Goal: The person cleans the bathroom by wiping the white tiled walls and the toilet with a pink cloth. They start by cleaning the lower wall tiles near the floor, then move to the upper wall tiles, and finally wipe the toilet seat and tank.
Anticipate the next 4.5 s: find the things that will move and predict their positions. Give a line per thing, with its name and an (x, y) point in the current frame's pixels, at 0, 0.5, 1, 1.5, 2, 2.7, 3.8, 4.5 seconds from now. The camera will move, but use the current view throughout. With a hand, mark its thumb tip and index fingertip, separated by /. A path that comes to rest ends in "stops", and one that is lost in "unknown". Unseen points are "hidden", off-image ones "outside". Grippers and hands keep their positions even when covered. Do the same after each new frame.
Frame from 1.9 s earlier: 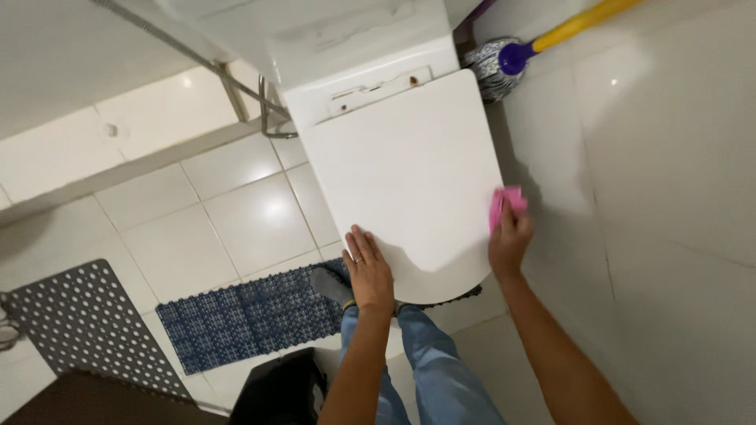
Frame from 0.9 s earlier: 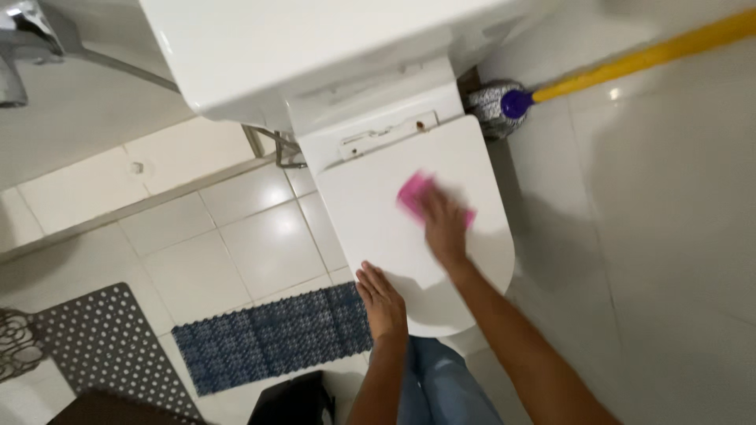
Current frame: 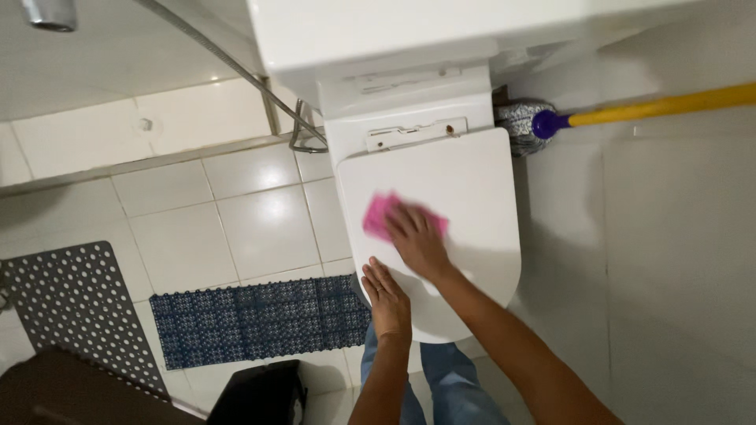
pink cleaning cloth: (396, 217) (458, 168) (472, 165) (737, 19) (433, 9) outside outside outside
left hand: (391, 296)/(383, 273) (387, 303)/(383, 273) (384, 293)/(378, 259) (377, 143)/(349, 81) (364, 108)/(338, 49) (373, 90)/(340, 45) (357, 80)/(347, 32) (332, 173)/(337, 136)
right hand: (392, 236)/(386, 222) (430, 170)/(439, 160) (473, 191)/(462, 170) outside/(742, 40) (437, 49)/(435, 9) outside outside outside

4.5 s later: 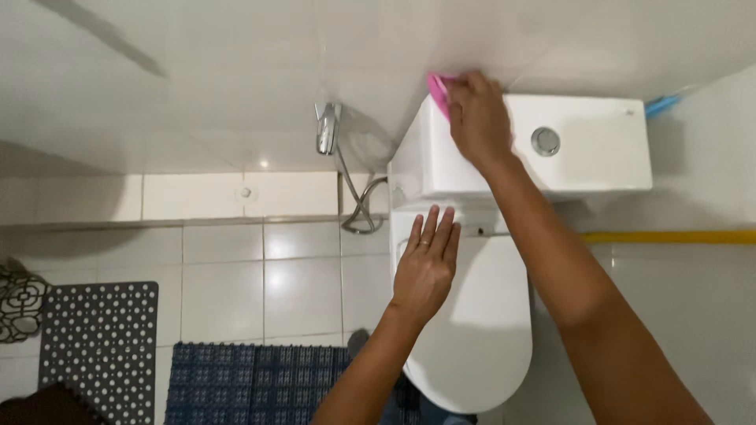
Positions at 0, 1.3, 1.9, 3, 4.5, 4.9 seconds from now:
pink cleaning cloth: (446, 97) (435, 207) (475, 199) (492, 204) (461, 211) (460, 213)
left hand: (448, 251)/(458, 232) (398, 278)/(396, 253) (424, 216)/(448, 192) (417, 213)/(445, 191) (437, 367)/(439, 340) (431, 374)/(433, 345)
right hand: (456, 107)/(451, 91) (426, 227)/(413, 222) (455, 221)/(446, 221) (474, 219)/(461, 222) (450, 221)/(430, 217) (447, 223)/(429, 219)

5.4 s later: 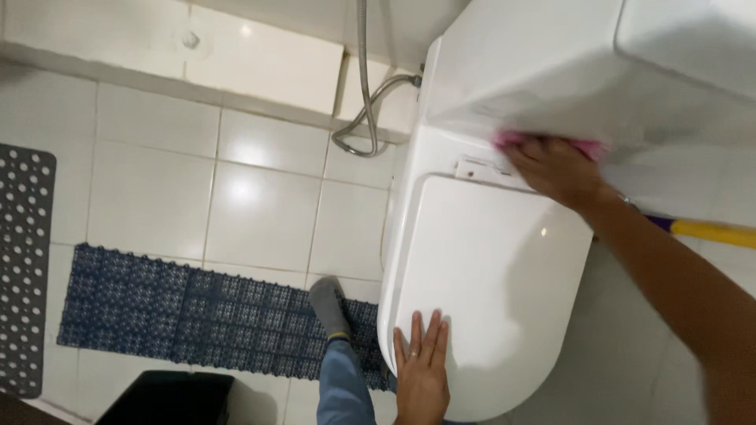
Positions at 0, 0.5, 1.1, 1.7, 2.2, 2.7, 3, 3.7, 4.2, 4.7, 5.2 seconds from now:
pink cleaning cloth: (550, 144) (509, 134) (551, 153) (525, 140) (546, 109) outside (652, 122) (619, 123) (686, 140) (706, 133) outside
left hand: (435, 366)/(446, 327) (443, 356)/(448, 328) (442, 351)/(447, 327) (435, 355)/(448, 327) (434, 365)/(446, 327) (432, 360)/(447, 323) (432, 364)/(446, 325) (425, 366)/(444, 326) (485, 307)/(494, 269) (730, 118)/outside (635, 137)/outside
right hand: (521, 167)/(504, 151) (483, 152)/(457, 139) (523, 173)/(495, 157) (506, 167)/(476, 153) (481, 138)/(474, 114) (657, 161)/(709, 145) (572, 137)/(567, 123) (556, 142)/(550, 124) (627, 154)/(621, 138) (672, 137)/(682, 142) outside

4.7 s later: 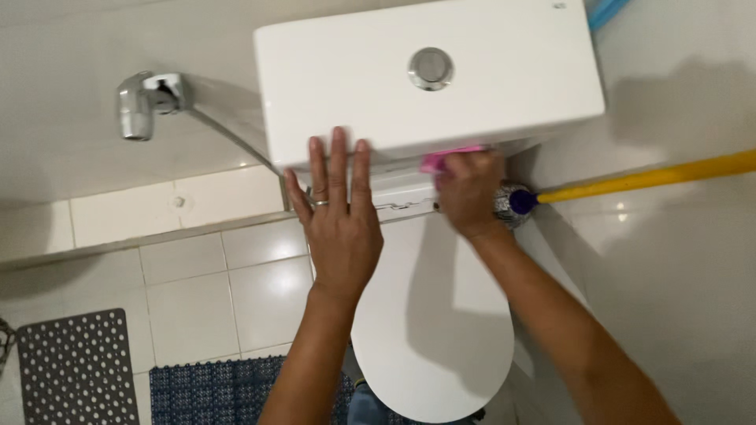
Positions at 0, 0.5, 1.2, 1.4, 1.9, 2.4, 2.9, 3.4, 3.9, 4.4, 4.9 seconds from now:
pink cleaning cloth: (452, 159) (490, 162) (489, 175) (470, 180) (492, 178) (534, 170) (590, 109) (503, 179) (490, 171) (425, 178) (448, 175)
left hand: (360, 189)/(363, 148) (401, 183)/(362, 152) (372, 175)/(347, 166) (371, 177)/(346, 163) (383, 175)/(346, 167) (373, 176)/(348, 161) (389, 182)/(346, 170) (372, 168)/(346, 163) (377, 169)/(362, 158) (363, 176)/(377, 151) (359, 177)/(360, 135)
right hand: (435, 169)/(441, 170) (501, 166)/(523, 156) (508, 170)/(527, 174) (483, 174)/(494, 169) (507, 177)/(514, 174) (551, 158)/(555, 148) (589, 104)/(583, 81) (508, 142)/(503, 141) (499, 174)/(526, 172) (438, 175)/(461, 170) (453, 181)/(469, 172)

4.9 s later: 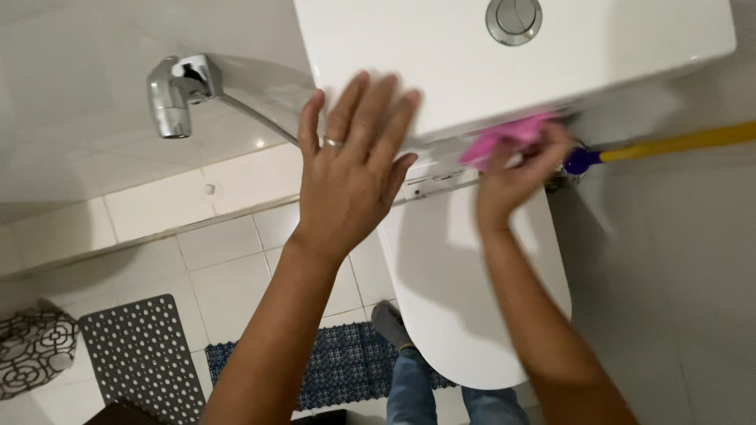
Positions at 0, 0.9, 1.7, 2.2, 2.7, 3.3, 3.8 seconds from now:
pink cleaning cloth: (508, 138) (468, 147) (484, 144) (470, 146) (471, 140) (512, 200) (467, 264)
left hand: (417, 152)/(419, 102) (402, 139)/(405, 89) (419, 138)/(417, 99) (417, 135)/(408, 115) (433, 121)/(415, 96) (442, 315)/(419, 278) (468, 330)/(441, 276)
right hand: (513, 145)/(535, 133) (464, 158)/(457, 155) (436, 160)/(435, 152) (442, 159)/(421, 153) (439, 151)/(433, 152) (517, 216)/(507, 196) (442, 265)/(447, 255)

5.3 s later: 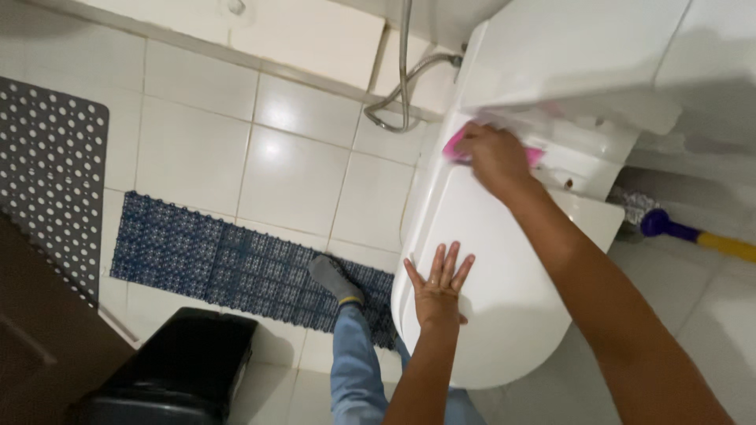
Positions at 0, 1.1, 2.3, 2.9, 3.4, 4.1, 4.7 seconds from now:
pink cleaning cloth: (482, 145) (588, 263) (454, 291) (460, 284) (521, 352) (499, 372) (519, 387)
left hand: (463, 328)/(471, 265) (441, 360)/(454, 329) (400, 401)/(406, 374) (352, 407)/(359, 377) outside/(326, 404) (405, 410)/(406, 362) (423, 330)/(435, 295)
right hand: (474, 163)/(467, 167) (565, 280)/(579, 258) (450, 328)/(446, 302) (444, 284)/(442, 280) (507, 343)/(500, 334) (498, 356)/(491, 348) (524, 368)/(519, 367)

